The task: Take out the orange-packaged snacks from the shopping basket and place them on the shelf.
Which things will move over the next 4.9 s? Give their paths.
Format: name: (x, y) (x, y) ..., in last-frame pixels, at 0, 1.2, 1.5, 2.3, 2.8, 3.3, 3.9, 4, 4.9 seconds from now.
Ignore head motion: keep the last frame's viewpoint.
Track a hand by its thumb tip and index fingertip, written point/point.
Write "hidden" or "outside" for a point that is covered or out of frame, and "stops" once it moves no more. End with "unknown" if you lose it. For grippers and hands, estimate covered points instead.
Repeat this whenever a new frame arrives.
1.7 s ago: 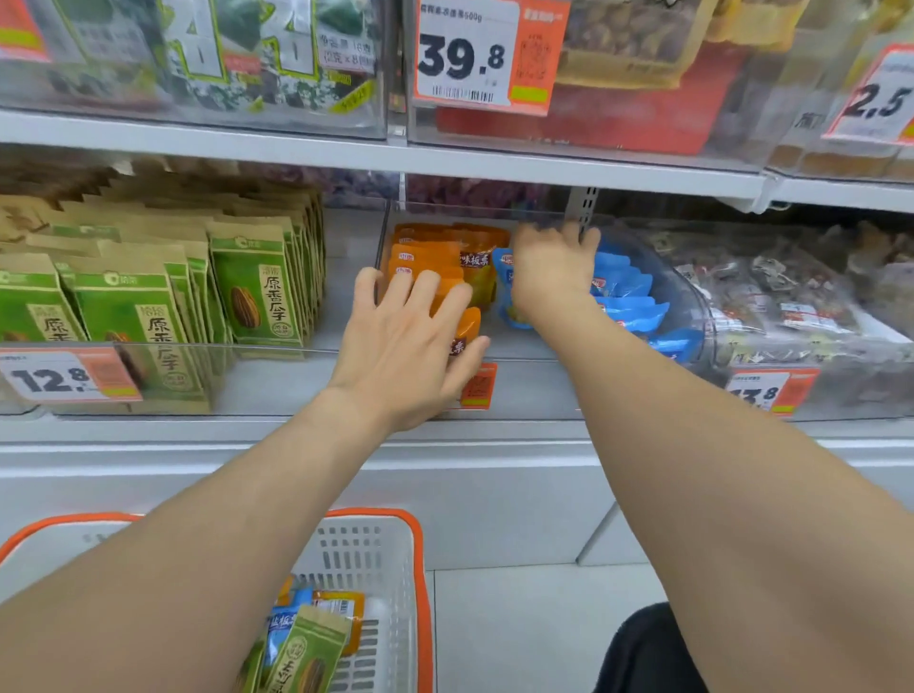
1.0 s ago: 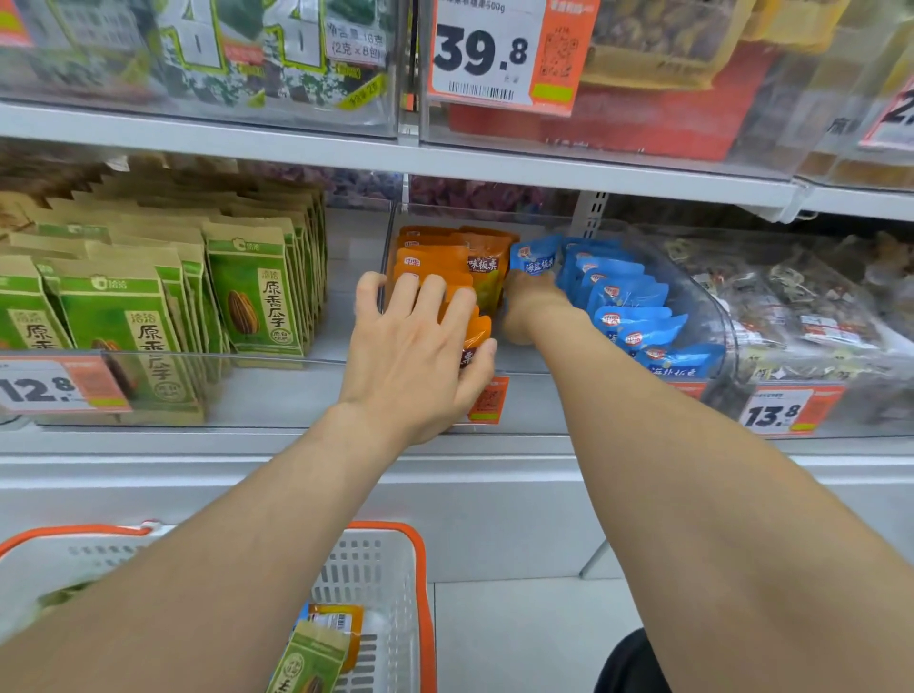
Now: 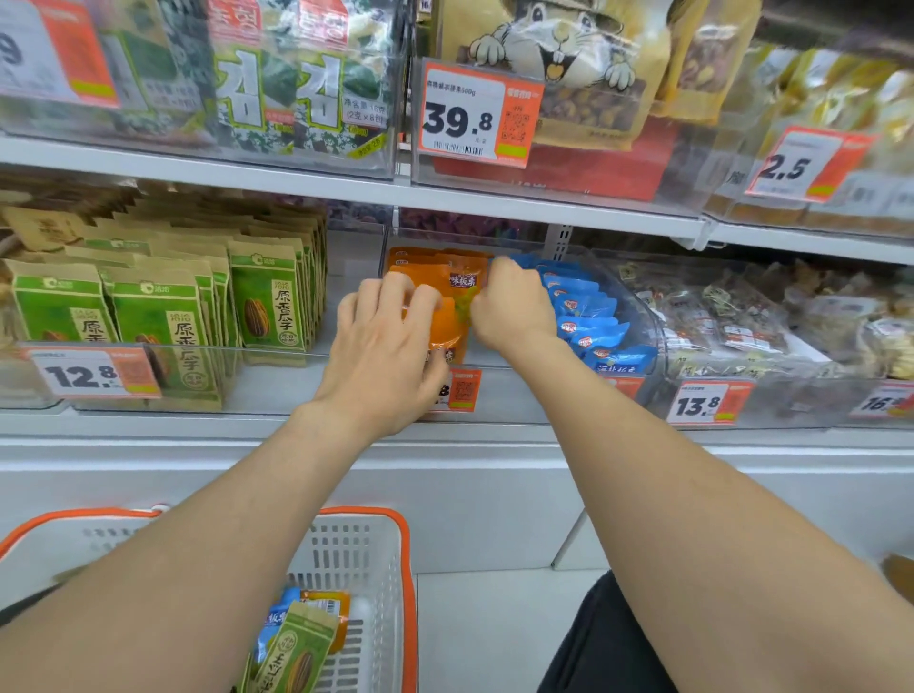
green sunflower seed packets: (296, 650) (294, 672) outside outside outside outside (269, 588) (260, 591) (266, 273)
left hand: (434, 347)/(422, 315) outside/(282, 636) outside/(288, 623) outside outside/(318, 686) (325, 653)/(302, 657) (232, 524)/(252, 561) (226, 499)/(235, 552) (159, 287)/(140, 240)
right hand: (492, 290)/(494, 283) outside outside (375, 667)/(362, 668) (377, 666)/(367, 667) (326, 675)/(331, 604) (218, 583)/(279, 561) (239, 520)/(269, 550) (276, 271)/(277, 237)

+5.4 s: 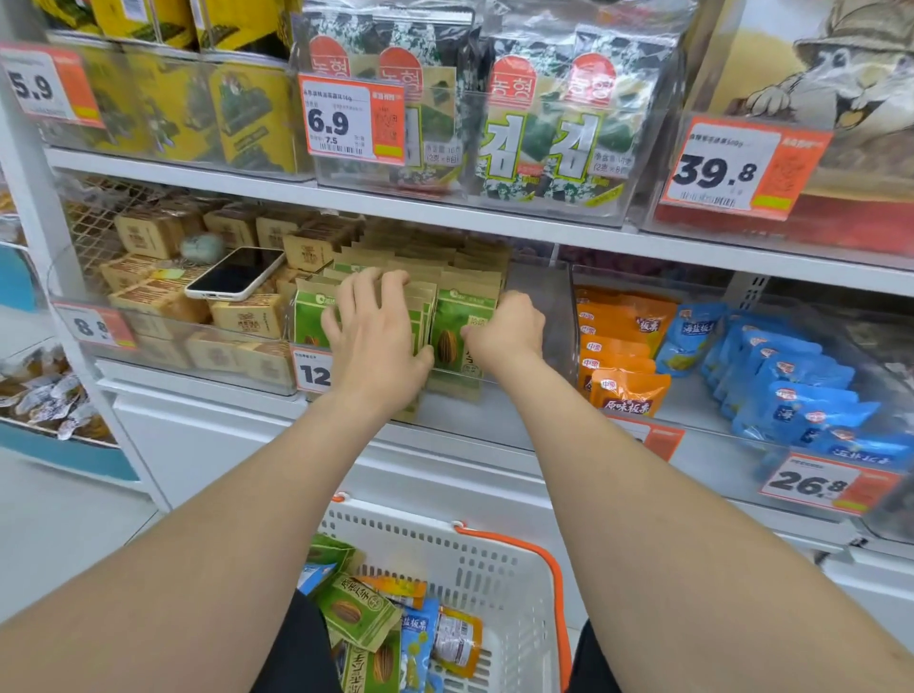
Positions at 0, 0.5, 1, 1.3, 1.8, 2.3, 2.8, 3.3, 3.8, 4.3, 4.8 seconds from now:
green sunflower seed packet: (331, 554) (331, 554) (331, 554) (331, 554) (290, 543) (293, 543) (335, 518) (413, 372) (484, 302) (485, 326) (458, 346)
left hand: (427, 350)/(399, 283) (420, 342)/(406, 309) (337, 506)/(325, 510) (301, 488)/(307, 497) (307, 461)/(329, 468) (301, 459)/(322, 474) (300, 478)/(300, 465) (383, 307)/(369, 379) (455, 305)/(440, 331) (425, 355)/(403, 294) (431, 357)/(396, 304)
right hand: (469, 330)/(493, 315) (473, 347)/(513, 329) (407, 512)/(398, 506) (365, 547)/(350, 539) (324, 562)/(319, 567) (317, 563)/(315, 562) (353, 501)/(344, 479) (420, 322)/(454, 350) (479, 298)/(518, 302) (505, 336)/(527, 301) (460, 358)/(487, 328)

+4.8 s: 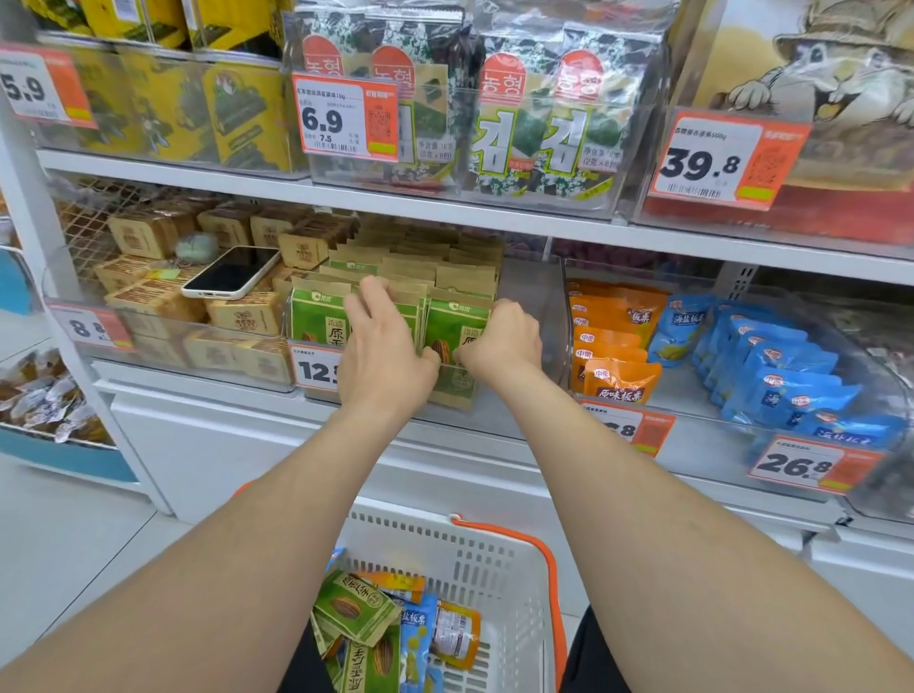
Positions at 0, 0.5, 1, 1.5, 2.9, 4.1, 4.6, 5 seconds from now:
blue snack pouch: (336, 557) (336, 557) (336, 557) (307, 565) (605, 384) (678, 336) stops
left hand: (428, 351)/(392, 299) (407, 394)/(383, 407) (321, 493)/(319, 486) (303, 475)/(294, 485) (606, 376)/(597, 358) (679, 347)/(663, 322) (670, 356)/(655, 342) unknown
right hand: (456, 352)/(482, 321) (446, 380)/(437, 378) (367, 535)/(367, 533) (356, 601)/(332, 579) (606, 350)/(596, 340) (804, 348)/(811, 324) (792, 352)/(798, 332) (797, 350)/(799, 334)

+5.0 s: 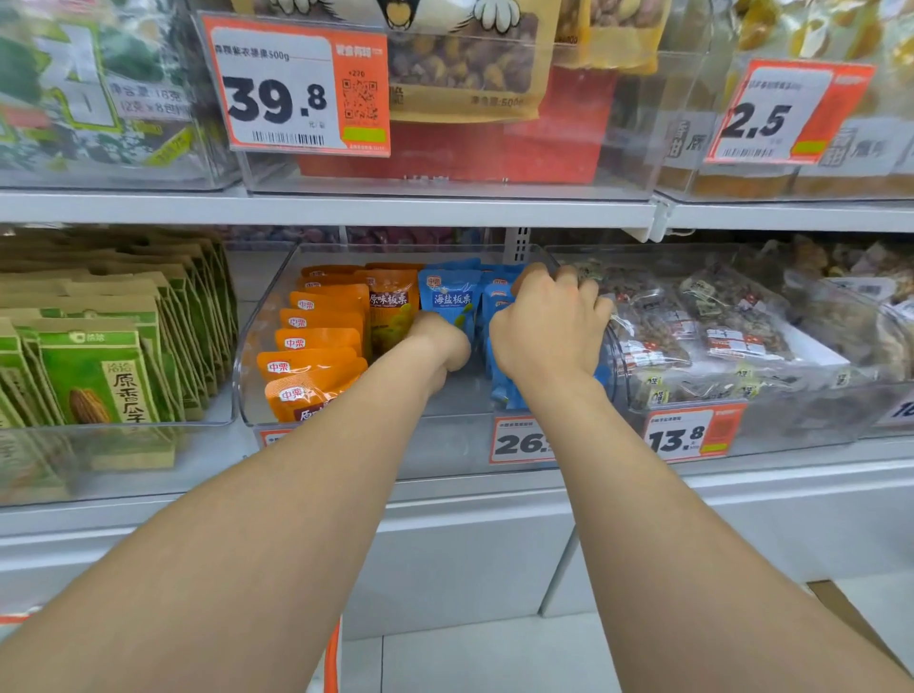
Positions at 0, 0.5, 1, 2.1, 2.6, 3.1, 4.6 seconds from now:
white shopping basket with orange handles: (326, 657) (326, 657) (326, 657) outside outside outside outside
green sunflower seed packets: outside outside outside outside outside outside (88, 350)
right hand: (522, 313)/(529, 293) (495, 305)/(499, 281) (268, 475)/(300, 449) outside outside outside (10, 387)/(24, 348)

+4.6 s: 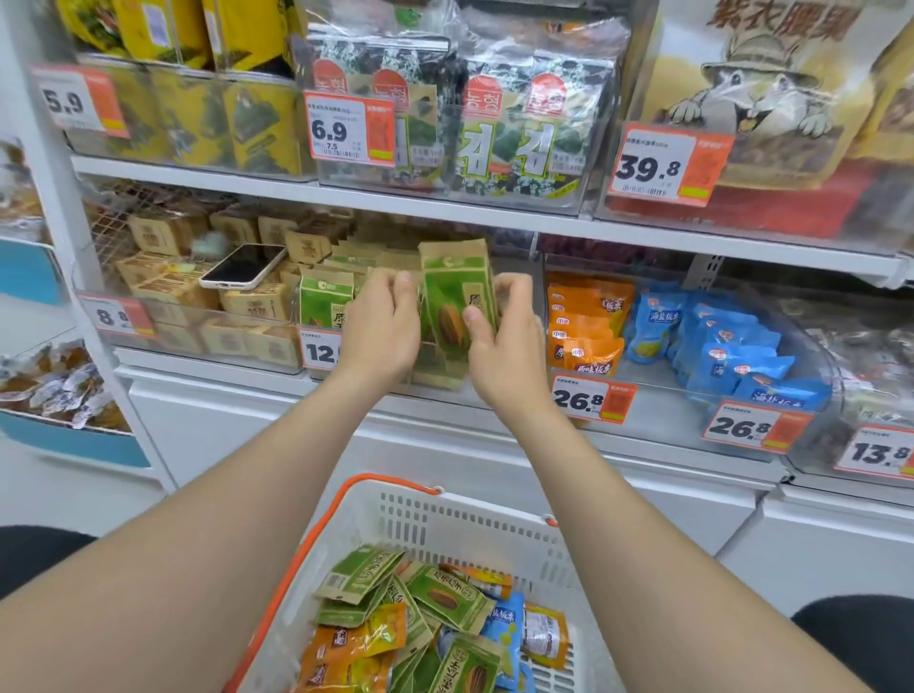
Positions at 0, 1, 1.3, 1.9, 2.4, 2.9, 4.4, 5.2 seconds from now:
green sunflower seed packets: (457, 303) (440, 333) (440, 337) (440, 337) (440, 337) (440, 337) hidden hidden
green sunflower seed packets: (360, 573) (360, 573) (360, 573) (375, 564) (395, 527) (419, 430) (441, 335) (448, 354)
green sunflower seed packets: hidden hidden hidden hidden (359, 584) (359, 584) (359, 584) (380, 570)
left hand: (402, 274)/(410, 296) (416, 389)/(414, 381) (388, 463)/(390, 463) (355, 608)/(356, 573) (346, 492)/(356, 503) (360, 454)/(376, 467) (404, 399)/(409, 340) (380, 600)/(361, 579)
right hand: (474, 312)/(488, 293) (467, 336)/(469, 330) (436, 457)/(427, 452) (432, 538)/(425, 541) (460, 530)/(461, 531) (447, 421)/(451, 413) (457, 344)/(464, 355) (442, 578)/(437, 570)

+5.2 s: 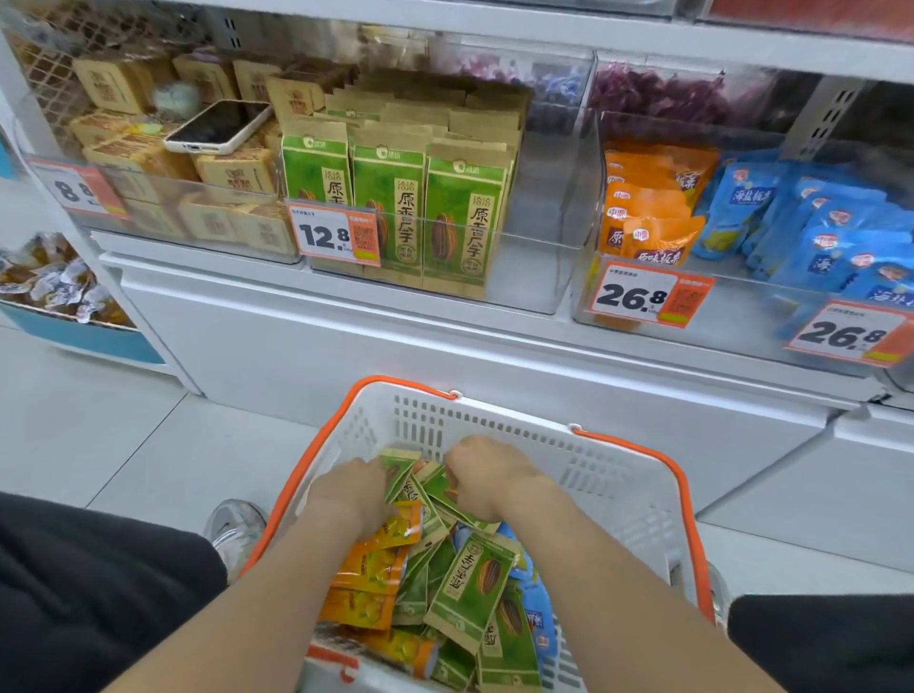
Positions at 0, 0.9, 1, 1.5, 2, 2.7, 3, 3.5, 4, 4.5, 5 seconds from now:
green sunflower seed packets: (396, 473) (434, 489) (440, 494) (472, 400) (533, 244) (560, 168) (551, 164) (536, 157) (559, 128) (562, 119) (572, 118)
left hand: (397, 500)/(378, 479) (405, 544)/(413, 469) (405, 542)/(426, 470) (453, 346)/(467, 382) (504, 104)/(463, 201) (535, 199)/(502, 112) (527, 185)/(488, 139) (512, 190)/(489, 157) (521, 201)/(496, 151) (520, 217)/(489, 135) (461, 287)/(429, 300)
right hand: (461, 484)/(456, 475) (488, 477)/(467, 456) (482, 507)/(456, 444) (445, 446)/(501, 386) (501, 161)/(524, 156) (580, 156)/(572, 118) (583, 149)/(578, 125) (568, 93)/(567, 59) (545, 212)/(552, 165) (542, 218)/(551, 161) (515, 244)/(522, 228)

